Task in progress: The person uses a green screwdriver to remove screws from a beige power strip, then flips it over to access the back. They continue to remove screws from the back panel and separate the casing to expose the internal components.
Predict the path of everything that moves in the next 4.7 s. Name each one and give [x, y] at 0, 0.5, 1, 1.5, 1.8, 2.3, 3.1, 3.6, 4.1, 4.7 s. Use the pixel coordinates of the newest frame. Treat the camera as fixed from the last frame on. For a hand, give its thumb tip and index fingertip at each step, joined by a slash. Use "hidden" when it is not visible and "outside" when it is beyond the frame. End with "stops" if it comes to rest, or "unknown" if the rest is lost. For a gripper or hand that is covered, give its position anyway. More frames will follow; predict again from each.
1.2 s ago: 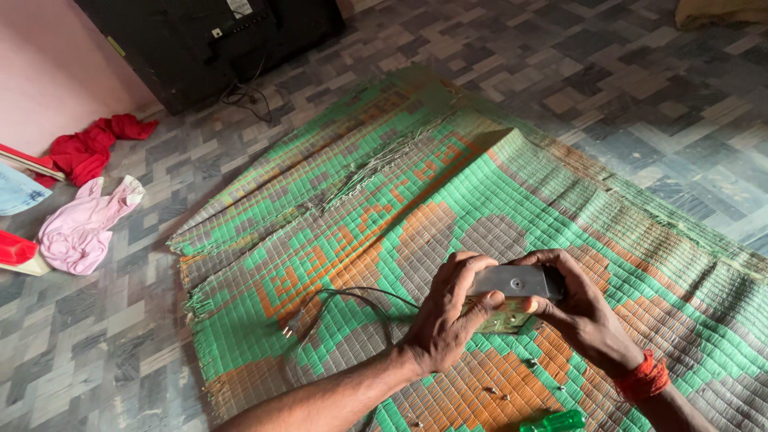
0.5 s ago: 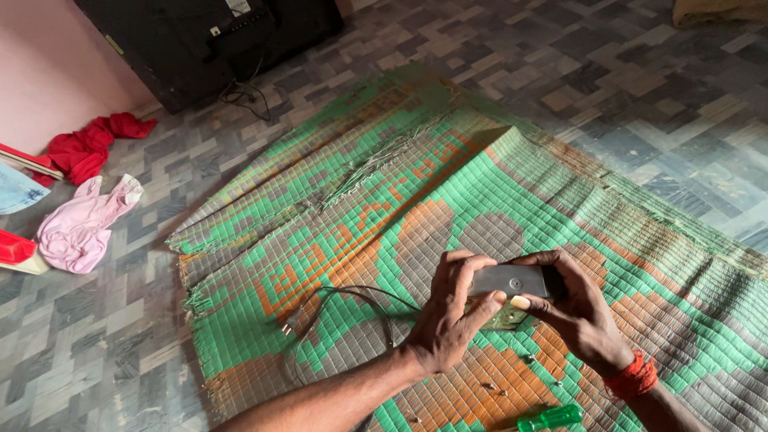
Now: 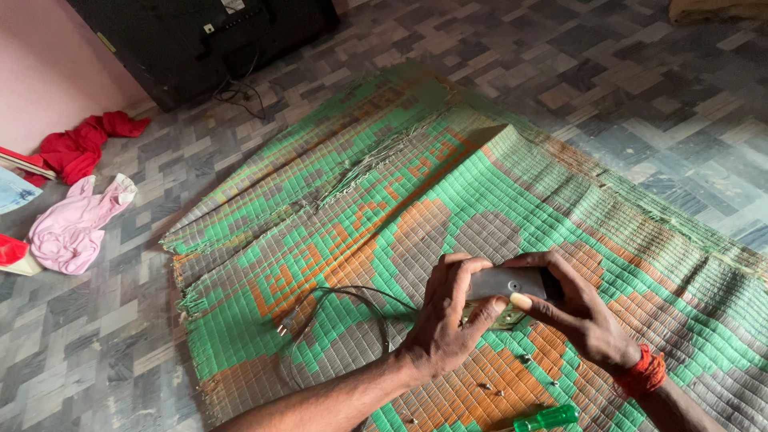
left hand: [504, 303]/[490, 267] [498, 300]/[489, 263] [462, 312]/[490, 265] [494, 314]/[511, 262] [479, 298]/[503, 250] [470, 295]/[503, 254] [485, 293]/[510, 255] [473, 306]/[505, 254] [504, 287]/[508, 253] [506, 301]/[504, 259]

